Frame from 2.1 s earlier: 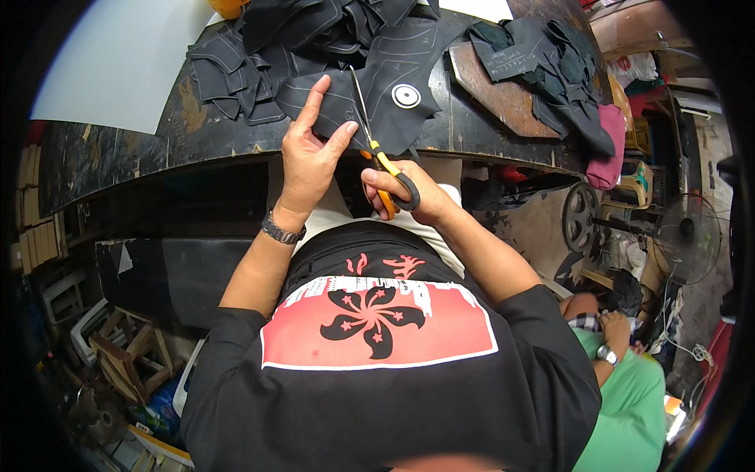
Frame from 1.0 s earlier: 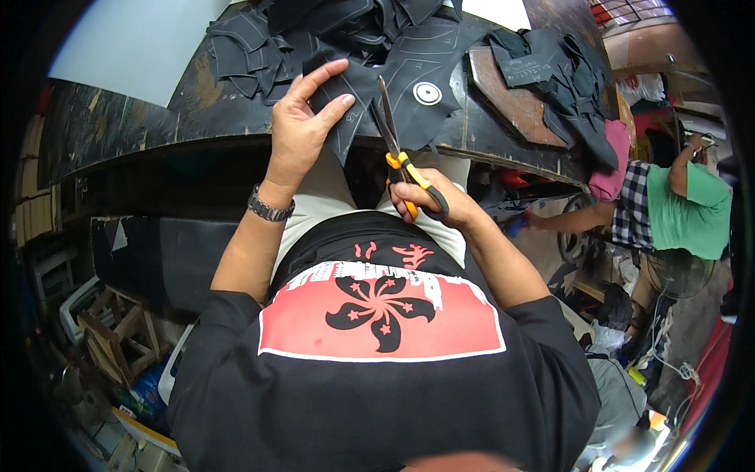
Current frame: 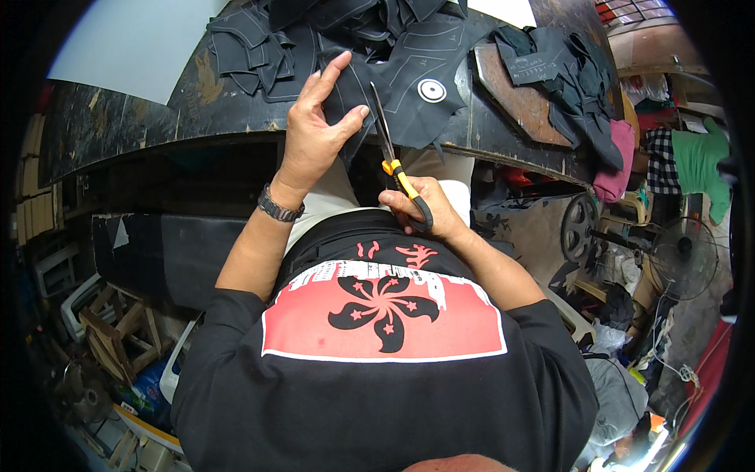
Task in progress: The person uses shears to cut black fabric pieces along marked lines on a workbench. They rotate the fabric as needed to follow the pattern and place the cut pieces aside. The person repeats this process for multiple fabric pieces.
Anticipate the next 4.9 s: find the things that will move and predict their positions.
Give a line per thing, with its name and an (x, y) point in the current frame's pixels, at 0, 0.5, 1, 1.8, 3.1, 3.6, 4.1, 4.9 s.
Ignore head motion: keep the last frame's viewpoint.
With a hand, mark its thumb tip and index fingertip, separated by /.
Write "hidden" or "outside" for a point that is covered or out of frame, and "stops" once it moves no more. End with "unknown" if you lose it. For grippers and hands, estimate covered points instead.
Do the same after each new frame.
yellow and black shears: (392, 165) (392, 154) (394, 161) (394, 143) (399, 151) (415, 165) (414, 171) (415, 180)
pointed black fabric piece: (350, 98) (357, 104) (359, 99) (358, 105) (363, 126) (351, 129) (349, 151) (345, 157)
left hand: (365, 110)/(350, 55) (370, 121)/(359, 60) (364, 110)/(349, 63) (369, 118)/(356, 69) (372, 139)/(369, 88) (341, 140)/(366, 107) (332, 159)/(369, 142) (326, 164)/(368, 149)
right hand: (378, 196)/(394, 209) (381, 182)/(391, 198) (381, 188)/(396, 205) (385, 172)/(393, 186) (385, 182)/(402, 196) (412, 196)/(420, 200) (414, 203)/(428, 203) (421, 213)/(430, 213)

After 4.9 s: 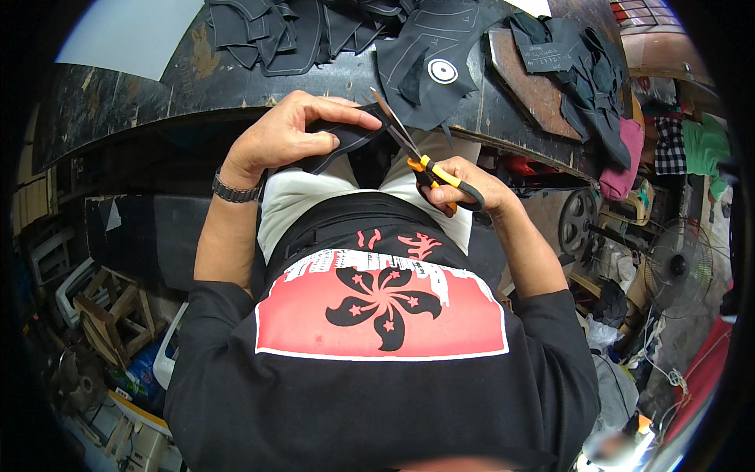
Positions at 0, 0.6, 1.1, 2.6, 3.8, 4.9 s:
yellow and black shears: (420, 163) (419, 165) (420, 166) (422, 109) (398, 149) (391, 144)
pointed black fabric piece: (348, 136) (345, 140) (342, 138) (374, 88) (357, 55) (358, 64)
left hand: (326, 143)/(372, 128) (325, 143)/(372, 127) (324, 142)/(369, 126) (383, 105)/(386, 66) (370, 100)/(364, 40) (364, 87)/(358, 38)
right hand: (425, 199)/(434, 198) (419, 200)/(439, 200) (418, 201)/(439, 201) (393, 150)/(400, 152) (385, 182)/(398, 192) (379, 179)/(394, 193)

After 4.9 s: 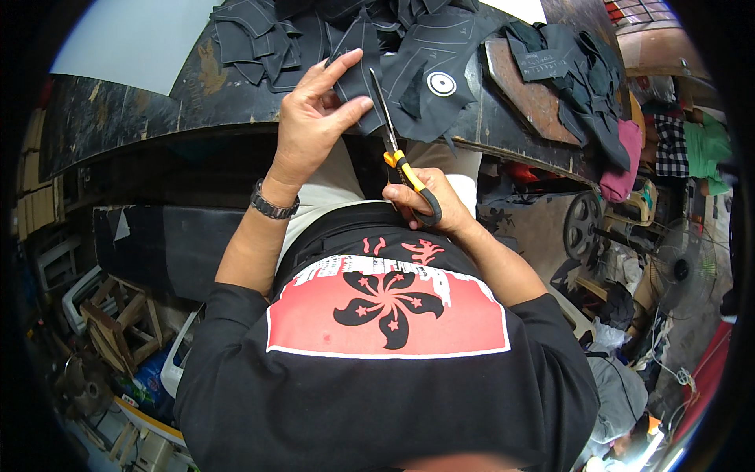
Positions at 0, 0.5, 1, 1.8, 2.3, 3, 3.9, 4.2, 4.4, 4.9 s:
yellow and black shears: (394, 156) (396, 145) (402, 148) (400, 152) (403, 150) (403, 139) (413, 151) (414, 151) (423, 142) (508, 107)
pointed black fabric piece: (360, 80) (361, 86) (370, 94) (373, 112) (377, 120) (371, 129) (337, 144) (337, 108) (299, 44) (322, 39)
left hand: (366, 102)/(359, 54) (365, 100)/(357, 51) (374, 109)/(362, 56) (367, 99)/(358, 58) (375, 105)/(365, 64) (368, 108)/(369, 76) (352, 121)/(367, 103) (344, 111)/(356, 87) (281, 46)/(278, 6) (322, 81)/(330, 66)
right hand: (383, 190)/(399, 203) (384, 180)/(395, 192) (383, 170)/(398, 186) (375, 173)/(387, 186) (375, 168)/(387, 181) (389, 171)/(400, 184) (405, 187)/(424, 191) (402, 187)/(421, 192) (403, 181)/(416, 183) (466, 127)/(466, 128)

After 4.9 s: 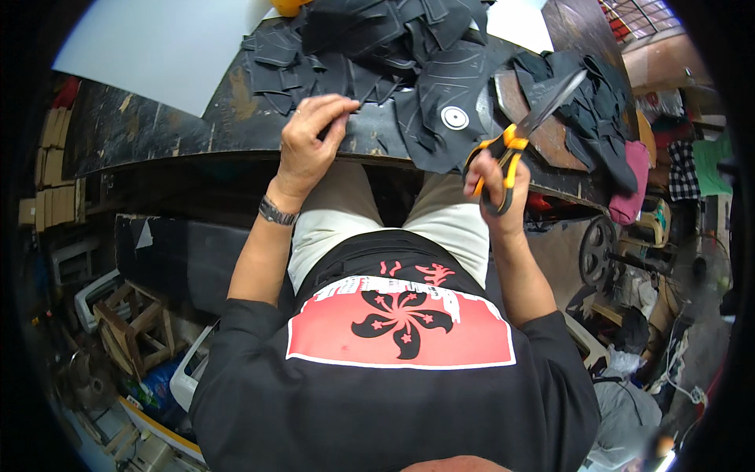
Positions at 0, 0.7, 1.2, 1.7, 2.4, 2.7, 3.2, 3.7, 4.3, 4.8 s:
yellow and black shears: (514, 138) (538, 118) (535, 118) (536, 120) (443, 194) (443, 213) (432, 194) stops
black fabric sheet with white round logo: (446, 104) (446, 104) (449, 110) (462, 108) (434, 122) (408, 102) (414, 117) (413, 117) (415, 119) (423, 125)
left hand: (345, 114)/(352, 101) (419, 132)/(424, 89) (453, 84)/(469, 58) (489, 56)/(478, 42) (400, 113)/(402, 73) (401, 123)/(372, 66) (409, 140)/(383, 79) (409, 139)/(382, 77) (406, 142)/(385, 80) (405, 147)/(386, 82)
right hand: (476, 158)/(477, 159) (504, 115)/(514, 124) (506, 114)/(512, 125) (505, 117)/(512, 126) (438, 234)/(447, 227) (439, 243)/(443, 242) (423, 221)/(426, 226) (420, 226)/(427, 234) (421, 224)/(430, 234) (417, 223)/(433, 236)

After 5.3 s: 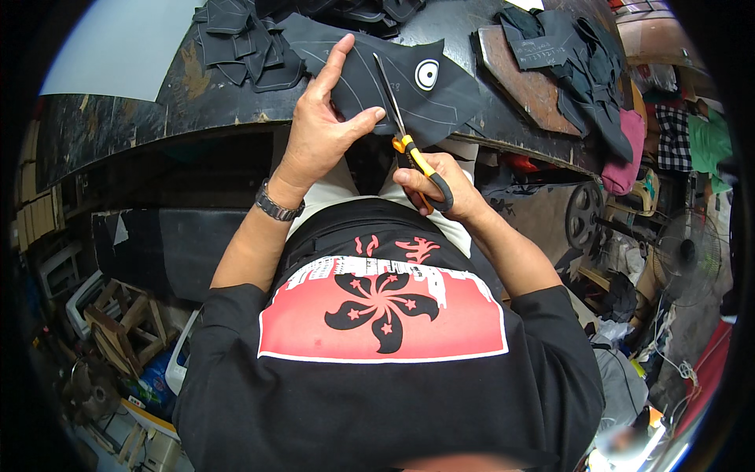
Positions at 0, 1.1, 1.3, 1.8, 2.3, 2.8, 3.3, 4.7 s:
yellow and black shears: (403, 143) (409, 122) (414, 101) (420, 86) (420, 98) (415, 120) (415, 130) (421, 128)
black fabric sheet with white round logo: (399, 84) (435, 94) (444, 86) (449, 80) (451, 82) (443, 89) (440, 89) (435, 87)
curved black fabric piece: hidden (355, 63) (367, 56) (381, 54) (376, 57) (376, 73) (370, 71) (378, 110)
left hand: (379, 114)/(351, 42) (374, 94)/(360, 44) (385, 88)/(374, 34) (396, 81)/(388, 27) (377, 56)/(376, 27) (373, 83)/(382, 45) (366, 81)/(371, 38) (376, 113)/(390, 68)
right hand: (391, 173)/(409, 190) (398, 154)/(410, 171) (404, 127)/(412, 151) (404, 109)/(410, 138) (404, 125)/(414, 147) (405, 146)/(414, 165) (398, 163)/(423, 181) (408, 158)/(428, 175)

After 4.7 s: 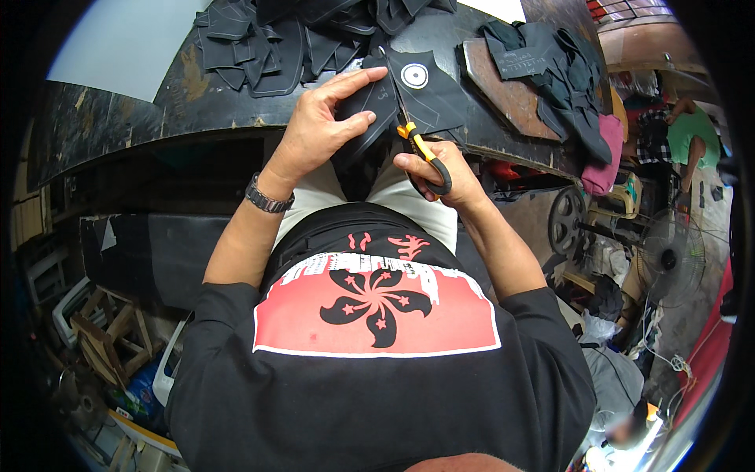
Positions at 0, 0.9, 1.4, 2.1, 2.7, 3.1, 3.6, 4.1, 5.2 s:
yellow and black shears: (408, 130) (452, 75) (445, 77) (383, 130) (392, 143) (392, 152) stops
curved black fabric piece: (368, 112) (382, 111) (362, 64) (338, 54) (343, 62) (347, 61) (346, 61) (343, 57) (356, 73)
left hand: (367, 115)/(381, 73) (376, 100)/(389, 39) (379, 113)/(376, 73) (364, 79)/(335, 29) (355, 83)/(344, 33) (359, 94)/(350, 37) (359, 95)/(348, 36) (358, 94)/(345, 34) (370, 114)/(357, 51)
right hand: (396, 158)/(414, 174) (412, 106)/(411, 106) (400, 107)/(400, 101) (359, 162)/(371, 166) (379, 176)/(388, 181) (382, 187)/(390, 187) (380, 182)/(392, 190) (379, 188)/(398, 195) (379, 183)/(389, 191)

